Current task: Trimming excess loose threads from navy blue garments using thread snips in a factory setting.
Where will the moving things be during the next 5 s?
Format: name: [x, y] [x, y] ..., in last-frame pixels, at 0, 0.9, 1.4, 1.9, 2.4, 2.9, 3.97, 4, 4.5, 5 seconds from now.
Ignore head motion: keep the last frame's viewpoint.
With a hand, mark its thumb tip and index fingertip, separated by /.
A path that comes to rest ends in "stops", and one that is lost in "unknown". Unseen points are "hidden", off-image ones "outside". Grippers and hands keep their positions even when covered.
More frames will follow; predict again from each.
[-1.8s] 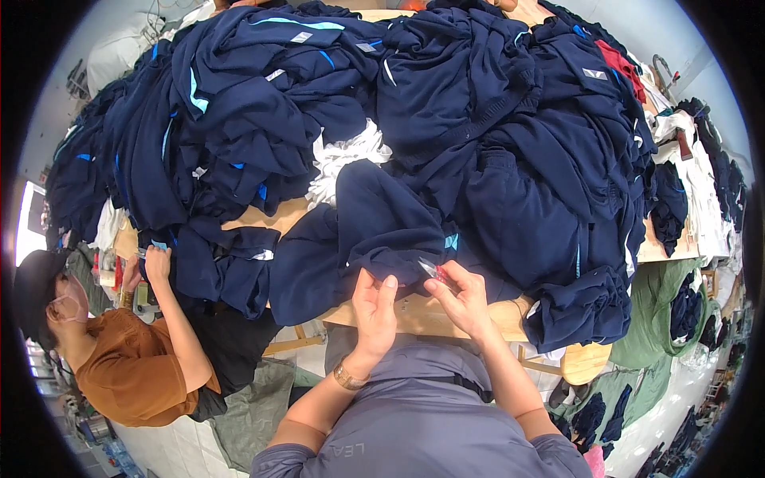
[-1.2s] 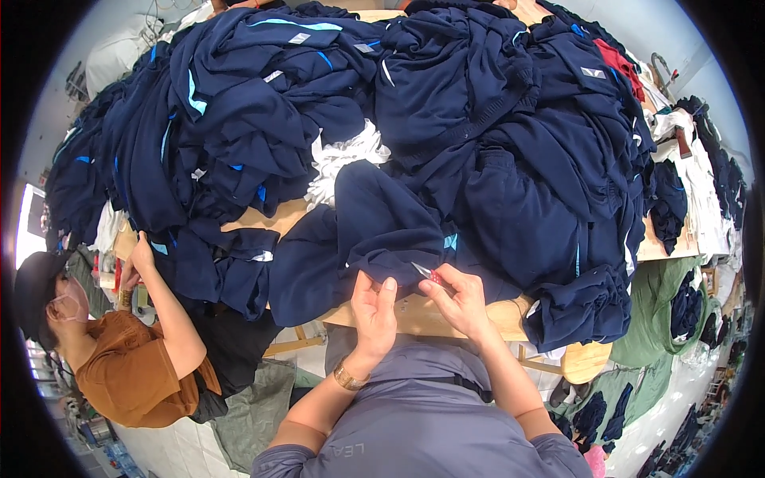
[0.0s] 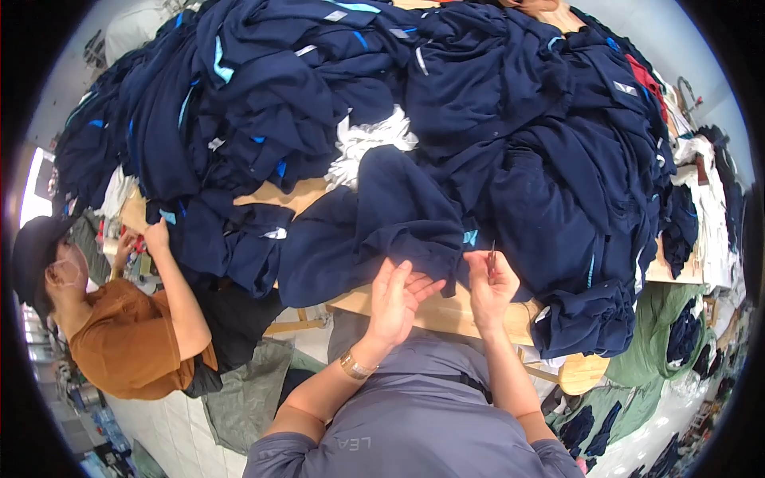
navy blue garment: [385, 233] [418, 246] [430, 244] [423, 243] [414, 244] [419, 243] [427, 240] stops
red-handled thread snips: [491, 262] [661, 222] [582, 240] [515, 248] [439, 248] [473, 241] [459, 271] [458, 270] [457, 272] [483, 265]
left hand: [408, 262]/[418, 258] [283, 230]/[268, 214] [320, 246]/[313, 243] [386, 209]/[375, 206] [372, 239]/[402, 243] [386, 246]/[419, 249] [386, 250]/[427, 244] [386, 251]/[426, 244] [390, 261]/[426, 245] [388, 254]/[437, 250]
right hand: [454, 267]/[460, 258] [638, 217]/[625, 221] [563, 236]/[553, 233] [490, 249]/[483, 247] [415, 260]/[414, 241] [446, 246]/[445, 243] [444, 279]/[466, 275] [444, 279]/[466, 275] [446, 280]/[467, 274] [455, 265]/[458, 267]

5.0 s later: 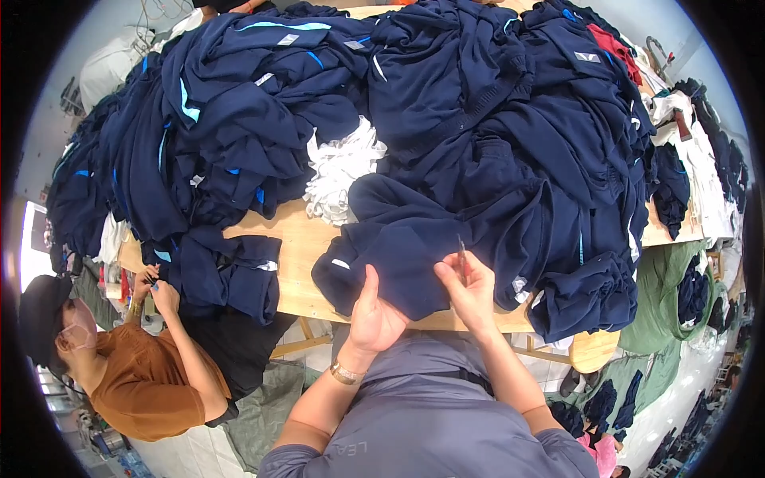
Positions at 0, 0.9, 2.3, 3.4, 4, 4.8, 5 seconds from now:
navy blue garment: [404, 249] [391, 243] [378, 251] [390, 249] [370, 258] [409, 257] [409, 261]
red-handled thread snips: [463, 261] [429, 283] [451, 181] [429, 199] [415, 200] [492, 264] [502, 249]
left hand: [367, 264]/[414, 253] [358, 251]/[377, 243] [309, 260]/[314, 262] [348, 223]/[342, 226] [303, 245]/[320, 234] [413, 282]/[419, 275] [391, 262]/[405, 262]
right hand: [434, 265]/[439, 266] [401, 287]/[409, 282] [432, 185]/[438, 204] [407, 208]/[410, 208] [395, 209]/[395, 218] [472, 276]/[473, 281] [469, 263]/[472, 265]

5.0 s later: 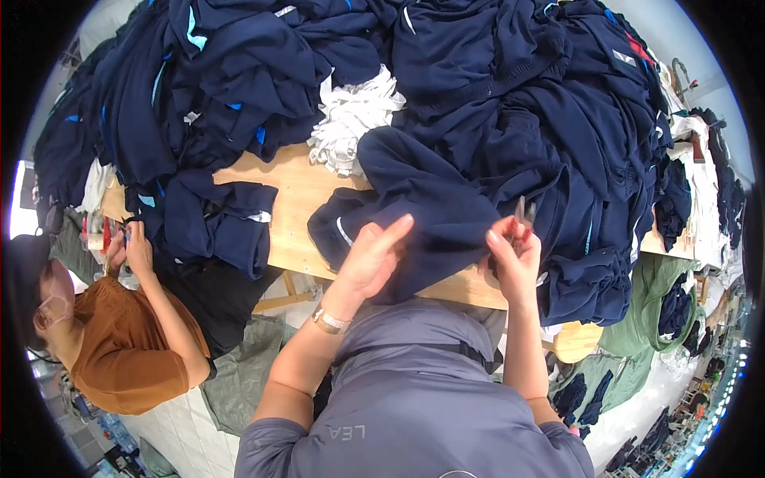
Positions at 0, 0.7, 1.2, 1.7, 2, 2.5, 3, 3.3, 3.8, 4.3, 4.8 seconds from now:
navy blue garment: [424, 219] [422, 199] [418, 197] [418, 195] [417, 196] [417, 196] [418, 196] [419, 195] [422, 197] [434, 204] [435, 207]
red-handled thread snips: [522, 221] [467, 236] [444, 237] [440, 235] [442, 237] [439, 238] [443, 237] [444, 237] [448, 252] [497, 212] [494, 215]
left hand: [405, 217]/[418, 220] [387, 205]/[406, 221] [374, 211]/[403, 203] [375, 214]/[405, 209] [372, 211]/[403, 208] [373, 215]/[408, 212] [380, 216]/[411, 216] [382, 215]/[415, 216] [389, 218]/[424, 219] [424, 225]/[422, 210] [422, 211]/[420, 210]
right hand: [488, 230]/[490, 233] [451, 241]/[466, 249] [428, 244]/[452, 247] [428, 244]/[448, 243] [428, 245]/[449, 246] [428, 247]/[448, 242] [431, 247]/[450, 242] [433, 248]/[452, 243] [431, 248]/[459, 239] [465, 227]/[480, 233] [473, 224]/[482, 226]

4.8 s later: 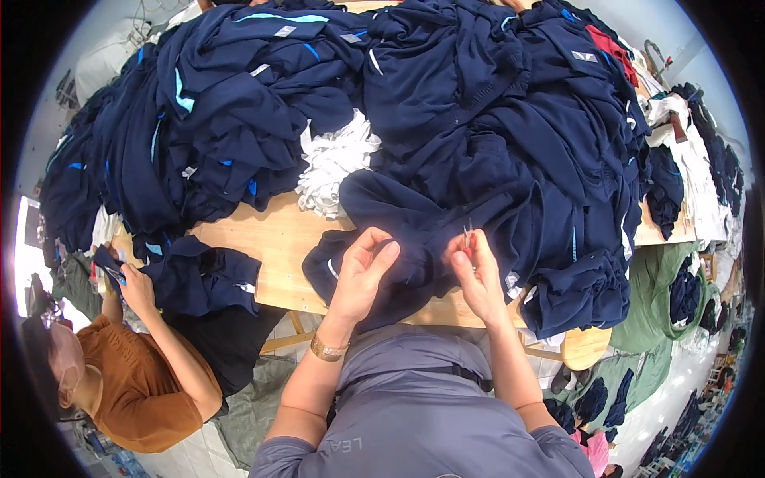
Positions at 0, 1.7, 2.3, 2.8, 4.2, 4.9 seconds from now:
red-handled thread snips: [467, 243] [425, 269] [429, 260] [445, 243] [397, 271] [462, 254]
left hand: [397, 248]/[395, 248] [396, 245]/[392, 248] [381, 236]/[382, 237] [389, 243]/[388, 243] [361, 249]/[374, 256] [401, 258]/[412, 243]
right hand: [447, 255]/[457, 254] [419, 284]/[445, 270] [419, 274]/[447, 265] [431, 258]/[452, 252] [400, 276]/[401, 263] [425, 260]/[451, 252]

